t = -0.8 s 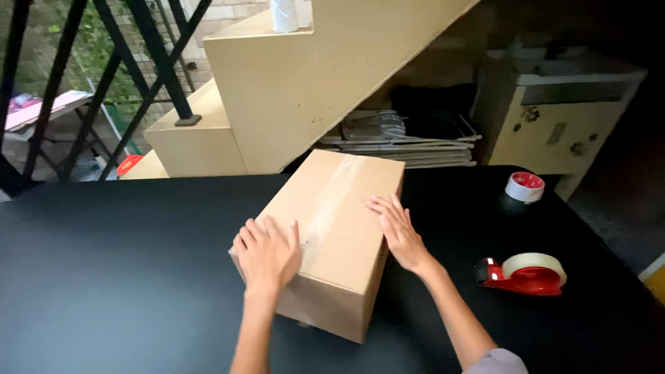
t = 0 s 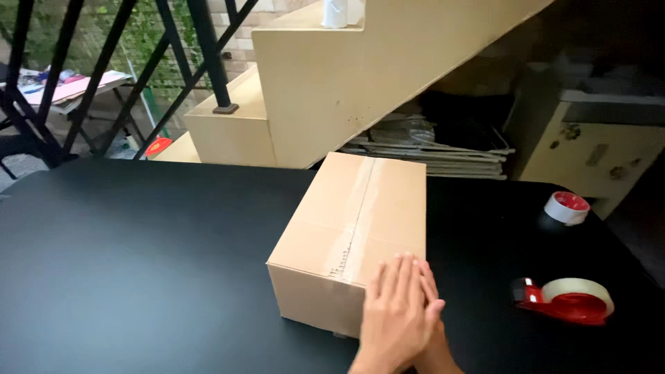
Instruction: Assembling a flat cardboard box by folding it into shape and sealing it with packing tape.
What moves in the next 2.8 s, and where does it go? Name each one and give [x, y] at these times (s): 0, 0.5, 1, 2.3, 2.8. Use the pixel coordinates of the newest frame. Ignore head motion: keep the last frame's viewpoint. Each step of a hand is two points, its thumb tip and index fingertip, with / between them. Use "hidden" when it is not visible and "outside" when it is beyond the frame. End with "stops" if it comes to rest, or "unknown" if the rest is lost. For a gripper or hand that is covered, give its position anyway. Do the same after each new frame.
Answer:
taped brown cardboard box: [353, 239] [311, 235] [216, 223] [168, 165] [171, 165]
left hand: [434, 298]/[416, 260] [379, 282]/[370, 253] [265, 246]/[263, 229] [190, 178]/[189, 181] [189, 179]/[187, 178]
right hand: [403, 297]/[414, 266] [364, 298]/[373, 264] [270, 271]/[265, 239] [205, 201]/[187, 172] [239, 245]/[239, 217]

